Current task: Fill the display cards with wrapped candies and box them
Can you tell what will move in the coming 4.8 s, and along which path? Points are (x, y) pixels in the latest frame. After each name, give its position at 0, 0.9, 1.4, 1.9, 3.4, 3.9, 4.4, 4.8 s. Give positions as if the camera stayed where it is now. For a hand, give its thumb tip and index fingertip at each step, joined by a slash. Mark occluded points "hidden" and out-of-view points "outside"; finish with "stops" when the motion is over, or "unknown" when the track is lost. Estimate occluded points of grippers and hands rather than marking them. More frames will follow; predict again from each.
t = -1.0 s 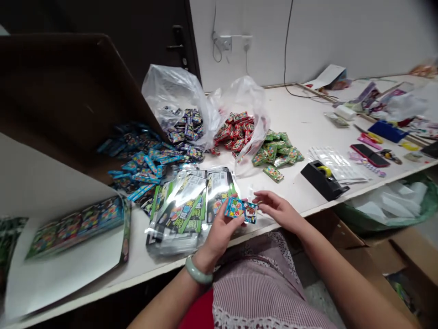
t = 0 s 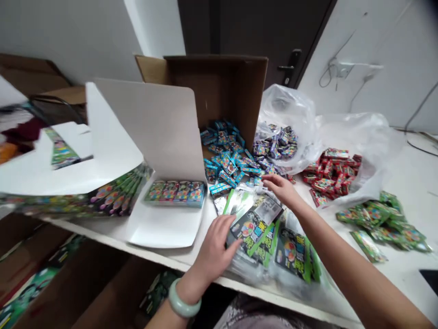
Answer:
black and green display card: (255, 224) (285, 266) outside (301, 320) (311, 295) (329, 301) (331, 308) (331, 310)
left hand: (238, 240)/(237, 221) (265, 237)/(269, 233) (282, 296)/(277, 277) (273, 317)/(286, 295) (295, 251)/(281, 217) (313, 264)/(306, 241) (317, 253)/(313, 248) (324, 250)/(319, 253)
right hand: (263, 183)/(263, 180) (301, 225)/(304, 221) (309, 274)/(315, 269) outside/(305, 314) (327, 302)/(314, 282) (342, 271)/(337, 255) (348, 267)/(345, 265) (338, 257)/(339, 263)

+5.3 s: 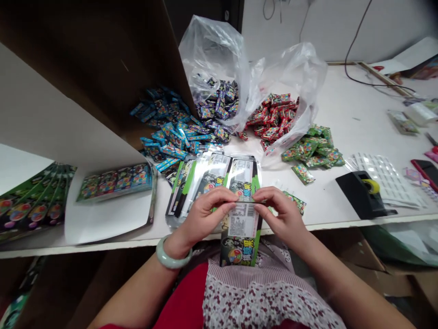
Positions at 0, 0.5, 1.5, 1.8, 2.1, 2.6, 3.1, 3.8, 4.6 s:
green candy packet: (303, 174) (303, 174) (303, 174) (303, 174) (303, 174) (302, 170) (303, 173) (302, 172) (256, 188)
black and green display card: (241, 234) (240, 228) (243, 236) (239, 236) (242, 234) (225, 181) (220, 178) (227, 178) (224, 191)
left hand: (233, 205)/(237, 204) (230, 198)/(229, 196) (239, 202)/(241, 203) (243, 202)/(237, 202) (242, 201)/(241, 195) (200, 165)/(196, 160) (197, 181)/(185, 168) (229, 193)/(233, 160) (223, 214)/(226, 174)
right hand: (256, 206)/(253, 203) (297, 182)/(294, 180) (248, 196)/(254, 200) (244, 196)/(251, 199) (237, 199)/(240, 198) (306, 174)/(308, 173) (303, 185)/(304, 173) (300, 184)/(298, 162) (259, 201)/(244, 177)

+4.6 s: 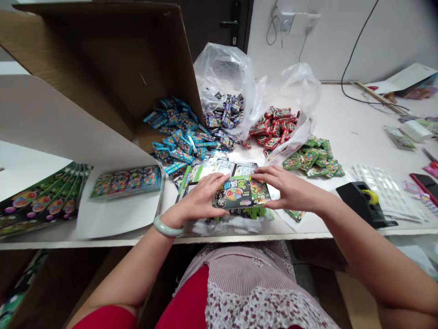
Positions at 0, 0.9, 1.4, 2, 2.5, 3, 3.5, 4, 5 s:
black and green display card: (229, 193) (227, 191) (205, 183) (197, 180) (207, 188) (208, 195) (205, 191) (194, 188) (209, 193)
red candy packet: hidden hidden hidden hidden hidden (265, 144) (261, 161) (235, 191) (241, 191)
left hand: (227, 215)/(232, 177) (227, 213)/(226, 174) (205, 197)/(200, 165) (197, 190)/(192, 163) (208, 203)/(204, 171) (208, 208)/(206, 177) (209, 208)/(204, 176) (201, 206)/(193, 173) (210, 212)/(209, 175)
right hand: (262, 203)/(248, 180) (248, 206)/(244, 172) (252, 127)/(249, 127) (254, 134)/(255, 131) (265, 157)/(269, 145) (261, 152)/(268, 141) (254, 164)/(255, 156) (239, 199)/(239, 178) (248, 206)/(233, 179)

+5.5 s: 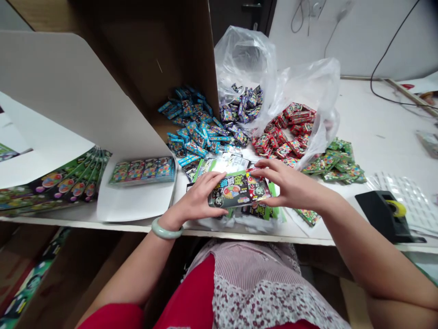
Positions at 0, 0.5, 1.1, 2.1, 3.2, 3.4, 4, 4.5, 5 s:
black and green display card: (227, 191) (225, 188) (209, 180) (226, 187) (207, 174) (224, 180) (232, 185) (251, 226) (254, 228)
red candy packet: (257, 187) (246, 180) hidden hidden hidden hidden hidden hidden hidden
purple candy packet: hidden hidden (238, 137) (249, 174) hidden hidden hidden hidden hidden
blue candy packet: hidden hidden hidden hidden (249, 146) (257, 159) (256, 176) (255, 190) (253, 195)
left hand: (227, 212)/(228, 174) (229, 208)/(227, 171) (213, 196)/(206, 162) (228, 207)/(222, 170) (213, 191)/(203, 159) (224, 196)/(218, 162) (232, 202)/(226, 170) (244, 214)/(236, 184) (239, 197)/(238, 196)
right hand: (260, 202)/(248, 177) (248, 199)/(245, 173) (237, 142)/(238, 134) (246, 180)/(245, 169) (253, 151)/(255, 139) (261, 168)/(267, 145) (250, 194)/(249, 174) (269, 202)/(274, 193) (267, 201)/(268, 200)

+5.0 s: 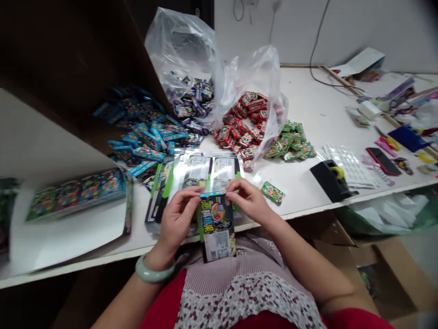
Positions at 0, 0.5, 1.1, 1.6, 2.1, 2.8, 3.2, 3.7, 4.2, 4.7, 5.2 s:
black and green display card: (218, 228) (207, 232) (207, 233) (221, 223) (220, 223) (210, 230) (206, 232) (73, 240) (61, 199) (75, 201) (57, 198)
blue candy packet: (213, 194) (210, 200) (204, 205) hidden hidden hidden hidden hidden hidden hidden hidden
left hand: (198, 200)/(198, 198) (201, 201)/(200, 201) (201, 212)/(201, 207) (204, 199)/(204, 199) (206, 197)/(205, 197) (209, 201)/(208, 201) (212, 205)/(206, 200) (70, 264)/(83, 233) (92, 200)/(94, 182) (79, 213)/(94, 192) (109, 199)/(94, 177)
right hand: (226, 197)/(229, 195) (219, 200)/(221, 199) (220, 210)/(220, 210) (276, 178)/(275, 178) (275, 176)/(280, 180) (214, 197)/(218, 197) (210, 200)/(216, 198) (200, 188)/(197, 183) (221, 188)/(222, 187) (222, 190)/(222, 190) (211, 185)/(212, 184)

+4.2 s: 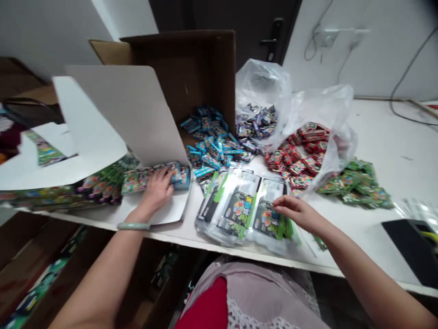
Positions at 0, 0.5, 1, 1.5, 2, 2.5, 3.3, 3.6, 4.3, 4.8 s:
black and green display card: (239, 206) (239, 206) (239, 206) (241, 201) (264, 187) (268, 201) (276, 251) (277, 257) (280, 263) (278, 254)
left hand: (170, 184)/(174, 171) (160, 190)/(171, 178) (181, 187)/(177, 168) (236, 213)/(229, 184) (252, 189)/(254, 175) (266, 196)/(263, 193) (263, 224)/(265, 203) (267, 214)/(267, 210) (274, 219)/(274, 224) (264, 219)/(269, 219)
right hand: (273, 207)/(272, 206) (271, 209)/(268, 208) (261, 200)/(259, 199) (251, 175)/(252, 173) (277, 180)/(269, 179) (274, 209)/(276, 206) (294, 231)/(297, 211) (299, 222)/(296, 218) (295, 226)/(297, 230) (309, 215)/(303, 209)

